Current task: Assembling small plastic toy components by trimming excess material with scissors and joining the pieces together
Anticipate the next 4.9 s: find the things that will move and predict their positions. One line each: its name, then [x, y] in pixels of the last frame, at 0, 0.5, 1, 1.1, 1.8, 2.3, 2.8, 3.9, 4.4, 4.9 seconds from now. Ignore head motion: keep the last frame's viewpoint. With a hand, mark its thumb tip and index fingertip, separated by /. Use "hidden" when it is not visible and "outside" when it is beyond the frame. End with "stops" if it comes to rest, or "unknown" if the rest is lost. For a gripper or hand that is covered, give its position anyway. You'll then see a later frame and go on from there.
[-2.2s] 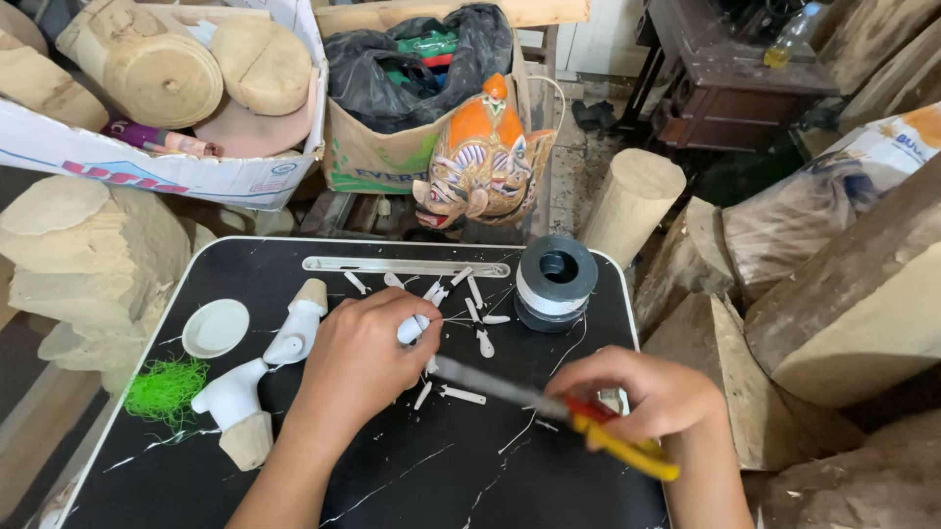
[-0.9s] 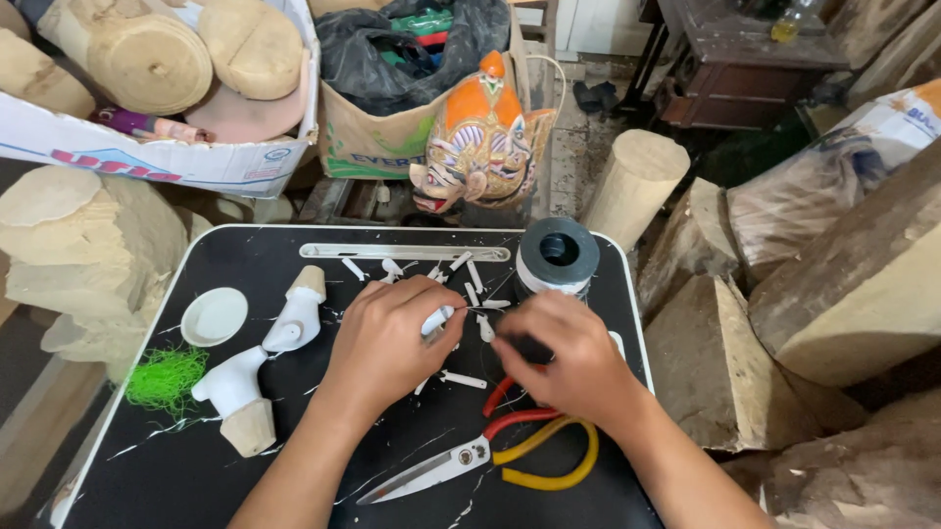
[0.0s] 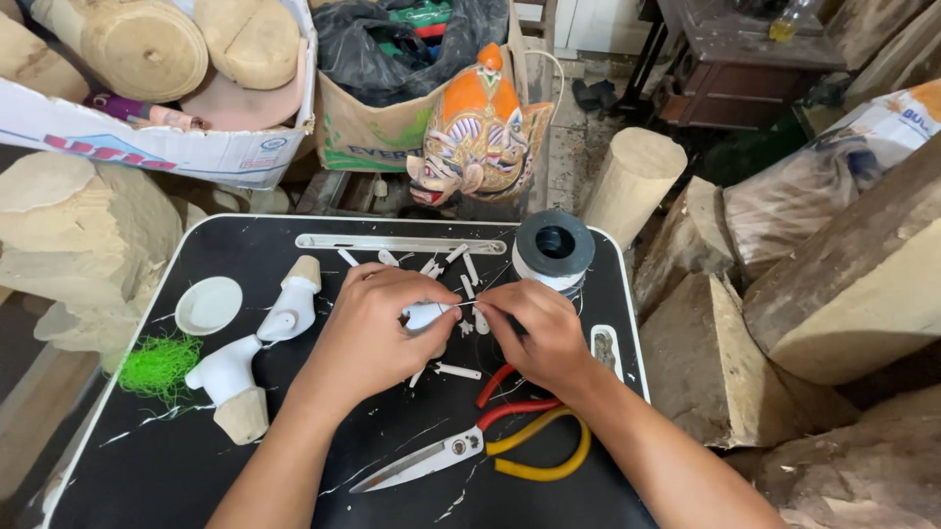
white jointed puppet limb with wooden end: [429, 317] [444, 326] [447, 332] [443, 329] [443, 335] [444, 336] [441, 334] [436, 318] [433, 330] [432, 335]
left hand: [451, 313]/[453, 308] [459, 313]/[470, 301] [439, 300]/[447, 293] [435, 296]/[442, 290] [433, 297]/[438, 290] [435, 298]/[439, 297] [421, 293]/[429, 299] [422, 286]/[419, 281] [427, 300]/[431, 287] [427, 307]/[433, 292]
right hand: [480, 304]/[474, 299] [489, 299]/[487, 298] [452, 282]/[447, 277] [445, 277]/[441, 270] [444, 295]/[445, 271] [442, 290]/[438, 284] [439, 292]/[437, 286] [452, 287]/[450, 282] [435, 307]/[434, 300] [438, 305]/[440, 297]

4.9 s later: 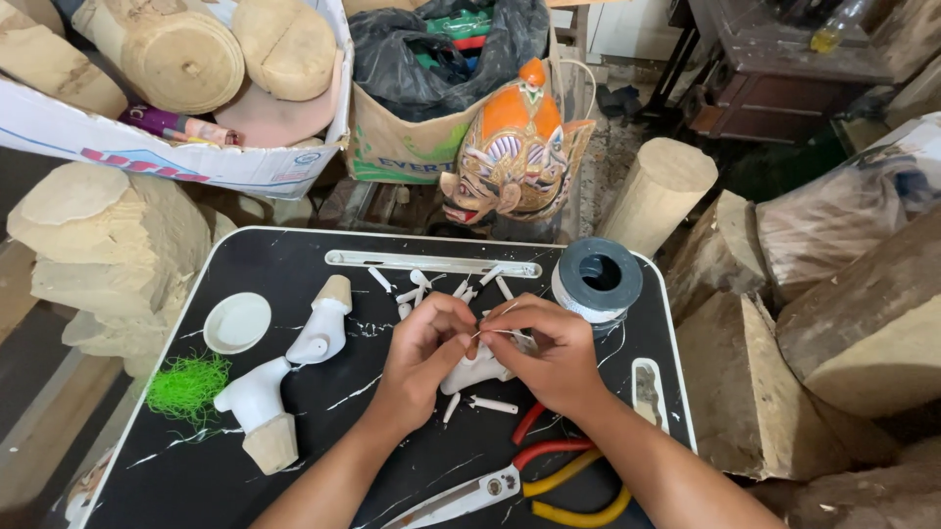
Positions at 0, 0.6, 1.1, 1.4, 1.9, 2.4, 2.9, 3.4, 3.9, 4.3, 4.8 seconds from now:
white jointed puppet limb with wooden end: [473, 369] [489, 365] [487, 367] [480, 364] [480, 364] [480, 362] [479, 355] [485, 352] [484, 354] [479, 351] [479, 344]
left hand: [469, 337]/[475, 321] [494, 345]/[487, 329] [489, 333]/[492, 336] [473, 323]/[480, 324] [475, 332]/[471, 321] [466, 328]/[468, 315] [469, 316]/[467, 326] [476, 317]/[462, 324] [479, 318]/[464, 326] [474, 315]/[462, 322] [461, 308]/[443, 304]
right hand: [481, 337]/[484, 329] [489, 329]/[492, 324] [490, 330]/[488, 324] [482, 332]/[488, 299] [481, 341]/[489, 297] [469, 345]/[476, 294] [485, 325]/[483, 289] [483, 322]/[486, 279] [483, 327]/[481, 278] [480, 331]/[476, 304] [501, 320]/[504, 326]

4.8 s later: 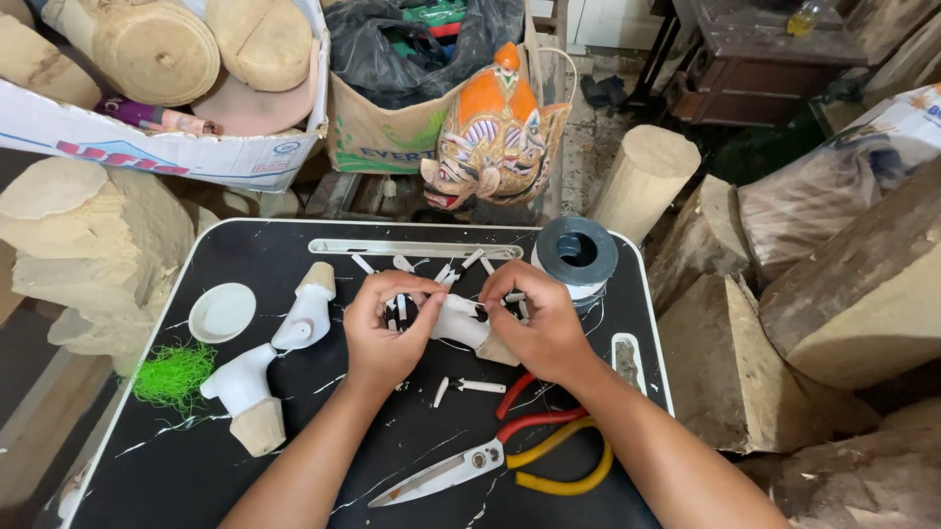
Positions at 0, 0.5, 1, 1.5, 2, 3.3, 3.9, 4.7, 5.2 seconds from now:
white jointed puppet limb with wooden end: [462, 325] [459, 326] [461, 327] [455, 327] [465, 346] stops
left hand: [443, 290]/[425, 286] [429, 284]/[416, 282] [428, 288]/[398, 287] [422, 287]/[391, 280] [458, 312]/[412, 250] [455, 312]/[436, 307] [458, 316]/[444, 322] [448, 304]/[447, 310] [452, 314]/[452, 320]
right hand: [483, 301]/[486, 307] [489, 306]/[490, 317] [495, 311]/[501, 322] [489, 312]/[497, 320] [481, 302]/[479, 307] [491, 320]/[481, 267] [462, 322]/[457, 310] [463, 315]/[454, 307] [465, 303]/[454, 298]

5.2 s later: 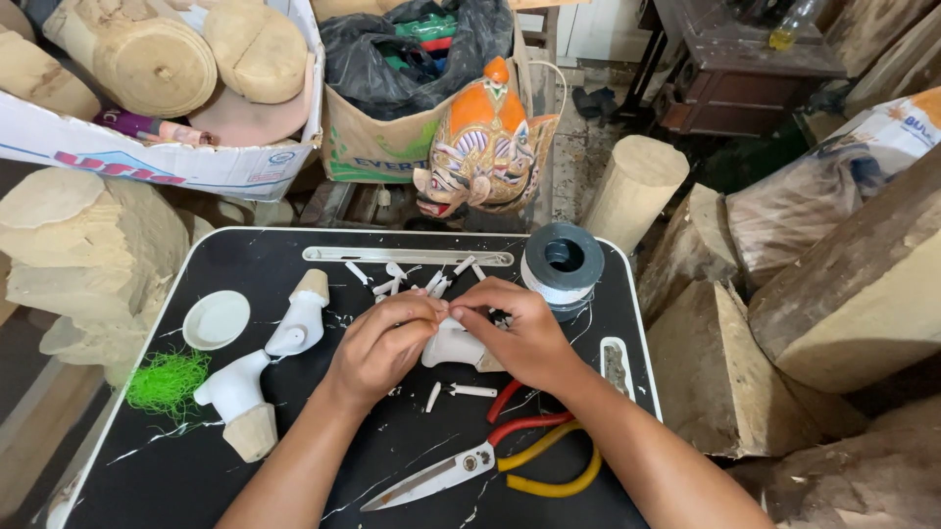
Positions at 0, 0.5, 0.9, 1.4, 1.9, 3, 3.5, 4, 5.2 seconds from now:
left hand: [442, 319]/[442, 325] [442, 317]/[442, 328] [443, 315]/[441, 327] [446, 319]/[443, 331] [444, 315]/[439, 326] [424, 298]/[419, 297] [421, 295]/[407, 299] [422, 295]/[424, 296] [412, 289]/[408, 292]
right hand: [455, 309]/[444, 303] [459, 313]/[448, 311] [460, 313]/[447, 311] [462, 317]/[458, 312] [464, 315]/[462, 312] [478, 315]/[487, 331] [473, 324]/[484, 337] [468, 325]/[485, 338] [469, 305]/[476, 321]

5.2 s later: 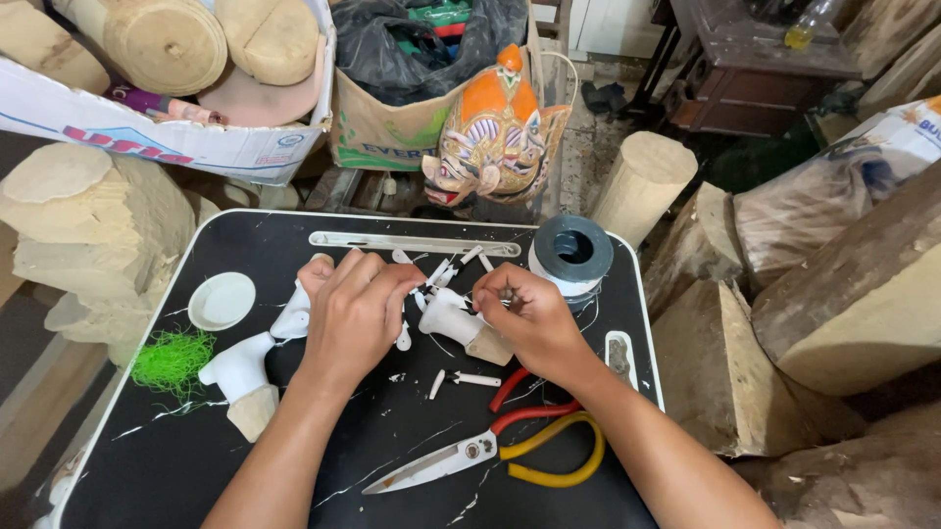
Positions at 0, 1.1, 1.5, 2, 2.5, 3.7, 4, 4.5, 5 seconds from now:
left hand: [419, 276]/[415, 280] [451, 296]/[457, 271] [441, 297]/[455, 283] [436, 291]/[448, 283] [421, 283]/[431, 282] [437, 306]/[385, 330] [428, 300]/[377, 336] [434, 293]/[417, 303] [458, 300]/[461, 283]
right hand: [476, 294]/[483, 311] [483, 286]/[492, 296] [485, 285]/[496, 296] [489, 285]/[498, 295] [487, 289]/[494, 298] [493, 285]/[493, 297] [483, 287]/[483, 298] [488, 284]/[490, 300] [491, 281]/[497, 306]

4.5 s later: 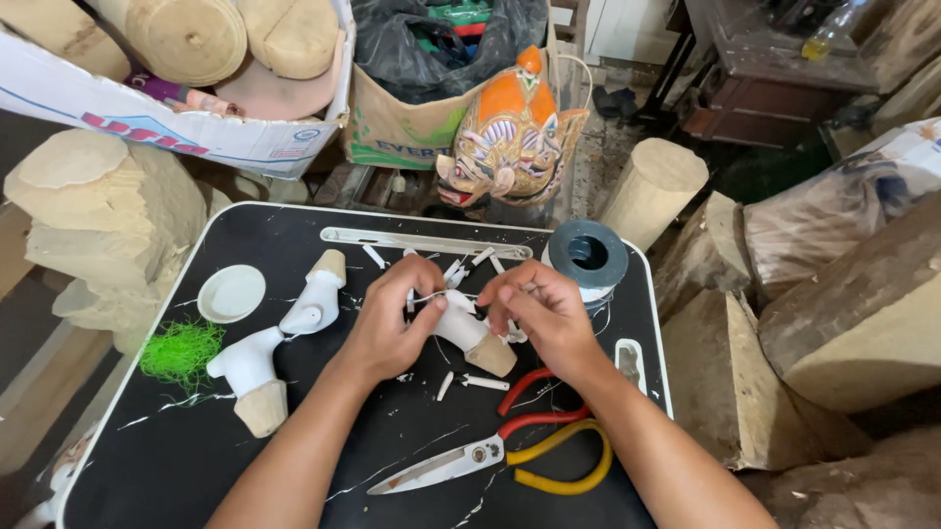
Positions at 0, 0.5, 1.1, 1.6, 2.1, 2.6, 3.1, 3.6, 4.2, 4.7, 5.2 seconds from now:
scissors with red and yellow handles: [488, 453] [488, 453] [488, 453] [487, 451] [485, 448] [485, 456] [486, 426] [523, 316] [519, 319] stops
left hand: [446, 294]/[427, 303] [468, 302]/[473, 284] [458, 296]/[466, 278] [451, 294]/[463, 288] [451, 296]/[457, 288] [450, 296]/[456, 292] [453, 296]/[461, 291] [453, 296]/[457, 283] [448, 290]/[455, 282] [444, 299]/[447, 290] [447, 291]/[453, 286]
right hand: [500, 287]/[502, 303] [503, 284]/[509, 309] [472, 358]/[474, 360] [529, 468]/[514, 431] [535, 460]/[502, 420] [542, 455]/[505, 440] [513, 471]/[487, 419] [547, 355]/[519, 331] [540, 347]/[515, 333] [539, 353]/[518, 334] [532, 359]/[517, 342]

